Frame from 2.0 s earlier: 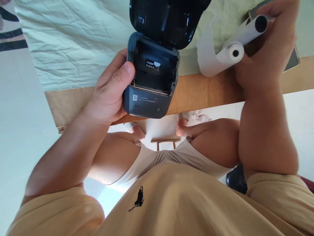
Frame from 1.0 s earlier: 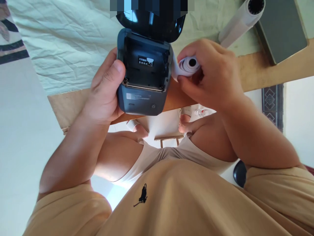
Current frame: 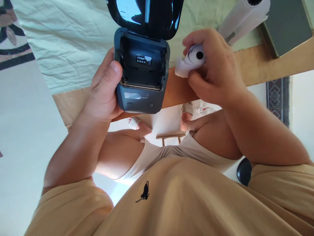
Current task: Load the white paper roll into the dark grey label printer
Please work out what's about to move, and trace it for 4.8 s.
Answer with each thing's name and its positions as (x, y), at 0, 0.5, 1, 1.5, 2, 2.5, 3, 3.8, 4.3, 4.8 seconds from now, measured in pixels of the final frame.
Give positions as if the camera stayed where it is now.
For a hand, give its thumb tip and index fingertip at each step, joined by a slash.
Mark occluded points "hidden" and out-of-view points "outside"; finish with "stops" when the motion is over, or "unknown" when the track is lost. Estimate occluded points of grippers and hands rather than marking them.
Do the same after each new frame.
dark grey label printer: (142, 69) (143, 70) (140, 70) (155, 76) (152, 59) (159, 63) (160, 70) (158, 69) (160, 64) (160, 64)
white paper roll with narrow core: (193, 60) (193, 59) (192, 52) (169, 53) (158, 74) (162, 79) (161, 100) (158, 97) (159, 82) (162, 73)
left hand: (114, 62)/(133, 46) (114, 61)/(131, 48) (115, 62)/(127, 50) (144, 71)/(147, 50) (142, 76)/(146, 47) (157, 101)/(143, 34) (148, 84)/(151, 52) (121, 49)/(154, 63) (136, 57)/(155, 54) (139, 60)/(160, 58)
right hand: (195, 74)/(184, 46) (187, 76)/(183, 50) (191, 69)/(187, 33) (176, 71)/(170, 52) (169, 90)/(163, 85) (202, 47)/(203, 31) (172, 82)/(170, 36) (171, 93)/(170, 30) (183, 73)/(194, 25) (182, 53)/(176, 48)

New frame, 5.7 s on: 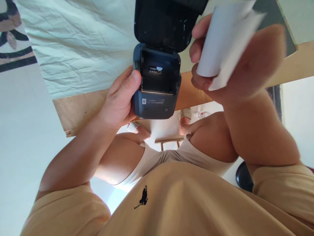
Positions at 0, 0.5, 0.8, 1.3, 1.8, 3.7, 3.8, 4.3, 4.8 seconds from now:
dark grey label printer: (156, 77) (155, 77) (155, 77) (156, 78) (156, 78) (153, 83) stops
white paper roll with narrow core: (221, 41) (203, 59) (197, 55) (193, 58) stops
white paper roll with wide black core: (231, 31) (231, 31) (231, 31) (231, 31) (227, 37) (162, 63) (162, 63) (159, 67) (158, 77)
left hand: (134, 67)/(154, 68) (133, 65)/(153, 66) (137, 67)/(155, 68) (138, 69)/(153, 61) (139, 71)/(154, 62) (139, 70)/(154, 64) (138, 72)/(153, 63) (140, 74)/(156, 71) (140, 75)/(157, 70)
right hand: (223, 47)/(193, 47) (186, 70)/(195, 58) (188, 73)/(192, 48) (255, 32)/outside (219, 51)/(226, 28) (173, 76)/(154, 39) (169, 76)/(158, 42) (168, 77)/(160, 61) (180, 79)/(161, 65)

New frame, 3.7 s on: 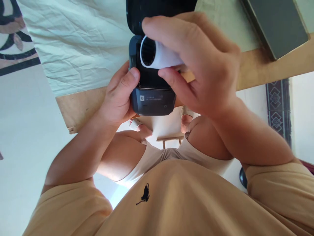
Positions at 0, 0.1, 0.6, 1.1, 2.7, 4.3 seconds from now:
dark grey label printer: (153, 77) (153, 77) (155, 77) (155, 78) (156, 77) (148, 67)
white paper roll with wide black core: (161, 54) (161, 55) (159, 60) (158, 71) (160, 104) (151, 93)
left hand: (138, 63)/(154, 57) (137, 65)/(153, 57) (139, 67)/(156, 65) (139, 68)/(157, 64) (153, 113)/(138, 42) (114, 55)/(156, 44)
right hand: (173, 68)/(153, 28) (169, 68)/(157, 33) (168, 70)/(160, 54) (180, 72)/(161, 58) (178, 86)/(177, 54) (160, 83)/(153, 29)

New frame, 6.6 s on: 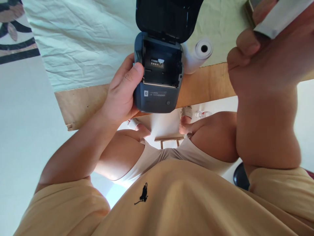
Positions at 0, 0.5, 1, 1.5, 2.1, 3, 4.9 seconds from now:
white paper roll with narrow core: (198, 55) (198, 55) (198, 55) (201, 65) (204, 56) (200, 58) (214, 44)
white paper roll with wide black core: hidden (239, 32) (248, 30) stops
left hand: (139, 62)/(153, 55) (140, 62)/(153, 59) (141, 63)/(154, 56) (142, 65)/(152, 57) (143, 65)/(154, 58) (142, 66)/(153, 59) (143, 69)/(145, 67)

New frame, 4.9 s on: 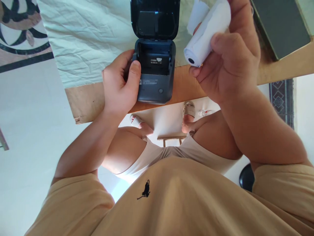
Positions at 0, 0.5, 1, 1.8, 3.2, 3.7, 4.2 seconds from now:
dark grey label printer: (155, 66) (157, 44) stops
white paper roll with narrow core: (207, 34) (171, 93) (173, 92) (152, 80) (163, 94) (185, 62) (174, 81)
left hand: (141, 63)/(145, 61) (176, 123)/(183, 57) (175, 122)/(175, 74) (161, 103)/(139, 47) unknown
right hand: (211, 41)/outside (182, 96)/(169, 63) (180, 94)/(173, 69) (222, 53)/(220, 32) (159, 98)/(166, 77) (177, 70)/(183, 47) (180, 106)/(166, 58)

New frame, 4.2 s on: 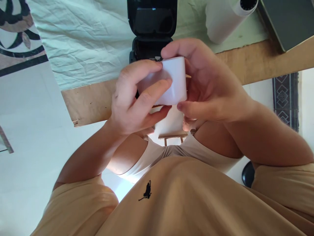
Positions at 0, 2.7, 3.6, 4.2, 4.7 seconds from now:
white paper roll with narrow core: (173, 81) (153, 93) (158, 92) (162, 91) (164, 95)
left hand: (167, 113)/(168, 84) (171, 113)/(165, 91) unknown
right hand: (180, 107)/(164, 55) (180, 100)/(175, 93) (180, 95)/(177, 90) (181, 94)/(177, 90) (177, 99)/(177, 93)

